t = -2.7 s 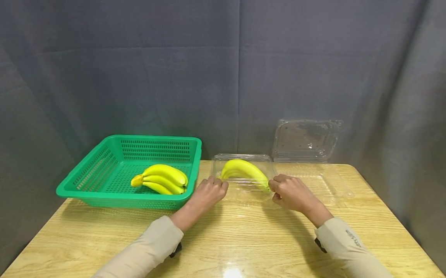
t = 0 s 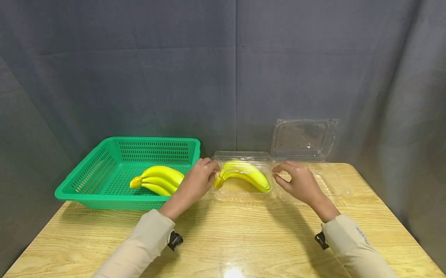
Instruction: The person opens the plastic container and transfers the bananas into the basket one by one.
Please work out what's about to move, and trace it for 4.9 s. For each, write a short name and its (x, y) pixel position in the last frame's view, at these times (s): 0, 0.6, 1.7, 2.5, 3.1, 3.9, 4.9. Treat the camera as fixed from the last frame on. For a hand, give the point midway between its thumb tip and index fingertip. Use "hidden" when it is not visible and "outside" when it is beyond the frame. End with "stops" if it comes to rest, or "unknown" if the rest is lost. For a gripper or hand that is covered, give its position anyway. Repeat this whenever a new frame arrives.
clear plastic clamshell container: (242, 175) (243, 174) (244, 170) (243, 165) (243, 163) (243, 161) (243, 159)
left hand: (218, 170) (218, 162) (216, 150) (216, 140) (214, 135) (213, 129) (213, 127)
right hand: (272, 172) (273, 163) (274, 150) (274, 139) (275, 136) (275, 130) (273, 128)

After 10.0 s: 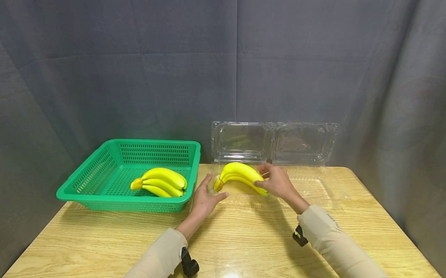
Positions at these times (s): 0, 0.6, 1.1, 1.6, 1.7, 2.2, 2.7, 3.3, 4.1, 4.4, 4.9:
yellow banana bunch: (241, 173) (241, 173) (240, 173) (241, 173) (241, 172) (242, 169) (242, 168) (245, 162) (248, 156) (246, 153) (243, 147)
right hand: (255, 174) (254, 177) (252, 176) (253, 174) (253, 174) (254, 172) (255, 170) (259, 166) (261, 161) (260, 158) (257, 153)

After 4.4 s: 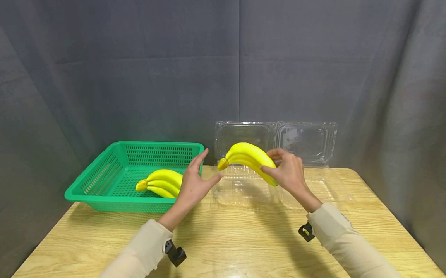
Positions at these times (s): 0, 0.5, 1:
yellow banana bunch: (249, 154) (246, 149) (237, 143)
left hand: (216, 160) (199, 152) (178, 147)
right hand: (262, 159) (260, 154) (252, 149)

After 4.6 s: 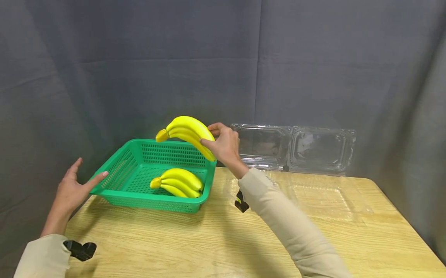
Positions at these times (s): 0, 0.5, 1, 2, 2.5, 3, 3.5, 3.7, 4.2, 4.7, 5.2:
yellow banana bunch: hidden (186, 132) (183, 135) (178, 144) (177, 148) (178, 153) (179, 154) (179, 154) (181, 157) stops

